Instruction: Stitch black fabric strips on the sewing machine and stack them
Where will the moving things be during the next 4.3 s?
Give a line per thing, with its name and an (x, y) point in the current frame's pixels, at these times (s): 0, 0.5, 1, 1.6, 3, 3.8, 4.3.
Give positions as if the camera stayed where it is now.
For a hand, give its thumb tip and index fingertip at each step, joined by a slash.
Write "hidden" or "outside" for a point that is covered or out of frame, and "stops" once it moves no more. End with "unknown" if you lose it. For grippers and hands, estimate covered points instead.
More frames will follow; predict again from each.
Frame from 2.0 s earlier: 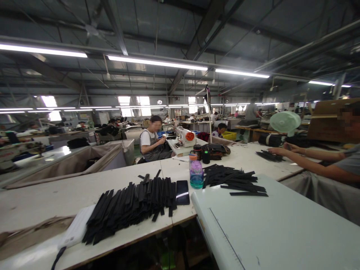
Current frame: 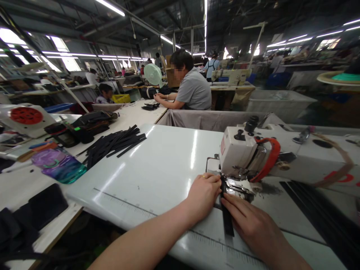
black fabric strip: (227, 212) (228, 213) (227, 206) (225, 191) (224, 183) (225, 183) (204, 156)
left hand: (222, 189)/(224, 188) (224, 193)/(224, 186) (223, 190)/(224, 185) (224, 189)/(224, 187) (223, 190)/(224, 185) (225, 191)/(224, 188) (215, 167)/(214, 169)
right hand: (235, 210)/(222, 199) (238, 209)/(223, 197) (236, 207)/(222, 195) (240, 203)/(227, 201) (239, 199)/(226, 191) stops

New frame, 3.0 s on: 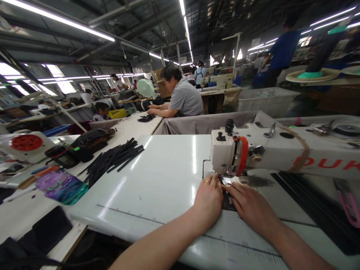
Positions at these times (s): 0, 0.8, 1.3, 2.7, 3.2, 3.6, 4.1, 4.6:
black fabric strip: (220, 182) (221, 182) (199, 159) (224, 217) (223, 200) (220, 189) (220, 183) (220, 181)
left hand: (221, 189)/(221, 184) (222, 190)/(221, 187) (210, 169)/(210, 170) (221, 194)/(224, 197) (219, 188)/(223, 191) stops
right hand: (235, 195)/(223, 190) (235, 196)/(224, 189) (235, 195)/(223, 188) (234, 197)/(224, 195) (235, 207)/(226, 210) (233, 199)/(223, 198) (232, 194)/(221, 188) (232, 195)/(221, 188)

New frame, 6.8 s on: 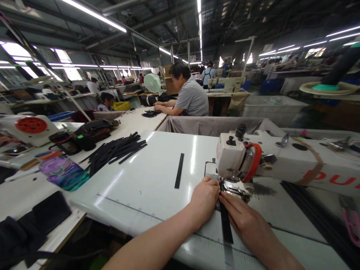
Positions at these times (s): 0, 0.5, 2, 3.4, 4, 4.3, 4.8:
black fabric strip: (225, 215) (225, 213) (222, 185) (196, 172) (225, 215) stops
left hand: (221, 189)/(221, 195) (221, 188)/(222, 195) (219, 186)/(222, 191) (206, 173)/(204, 174) (223, 197)/(219, 188) (222, 200)/(220, 192) (221, 201)/(219, 198)
right hand: (232, 208)/(219, 196) (232, 206)/(219, 195) (236, 202)/(223, 192) (238, 203)/(227, 200) (228, 207)/(223, 200) (228, 208)/(224, 202) (229, 205)/(223, 204)

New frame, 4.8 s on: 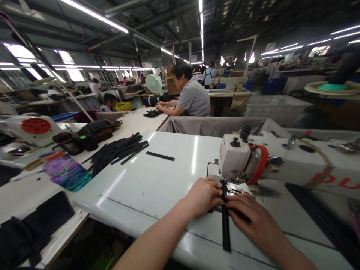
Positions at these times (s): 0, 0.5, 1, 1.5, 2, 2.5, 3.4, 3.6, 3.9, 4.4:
black fabric strip: (226, 218) (227, 213) (227, 214) (227, 210) (225, 193) (225, 186) (224, 182) (220, 178) (216, 165) (211, 173)
left hand: (224, 203)/(222, 200) (225, 198)/(222, 197) (225, 197)/(225, 195) (225, 194)/(224, 194) (224, 191)/(224, 195) (225, 191)/(224, 195) (225, 193)/(225, 192) (217, 182)/(221, 182) (211, 179)/(220, 180) (196, 171)/(206, 167)
right hand: (232, 208)/(226, 207) (235, 206)/(226, 201) (235, 207)/(226, 202) (237, 206)/(228, 200) (238, 209)/(229, 207) (236, 201)/(227, 193) stops

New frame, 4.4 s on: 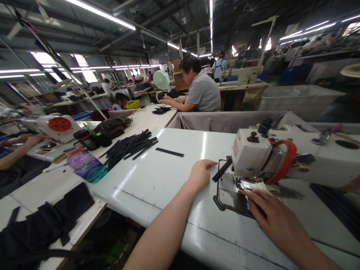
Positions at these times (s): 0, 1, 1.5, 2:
black fabric strip: (222, 170) (209, 201) outside outside
left hand: (207, 168)/(217, 163) (201, 196)/(206, 201) unknown
right hand: (250, 202)/(242, 193) (236, 228)/(226, 204) unknown

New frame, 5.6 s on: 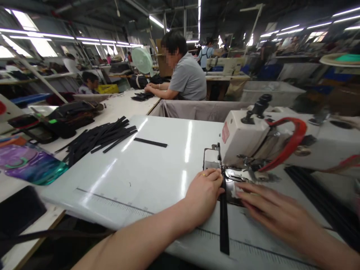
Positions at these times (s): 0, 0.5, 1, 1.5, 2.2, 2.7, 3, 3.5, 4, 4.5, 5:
black fabric strip: (151, 143) (151, 143) (151, 143) (151, 143) (151, 143) (151, 143) (151, 142) (200, 188) (228, 219) (229, 214) (229, 217)
black fabric strip: (224, 212) (231, 213) (234, 213) (234, 209) (233, 210) (155, 182) (99, 163) stops
left hand: (225, 189)/(226, 184) (224, 186)/(225, 178) (221, 184)/(227, 180) (222, 180)/(226, 176) (224, 180)/(226, 179) (163, 173)/(170, 173) (156, 149)/(163, 146) (218, 167)/(218, 169) (222, 183)/(220, 175) (224, 181)/(224, 183) (224, 181)/(222, 184)

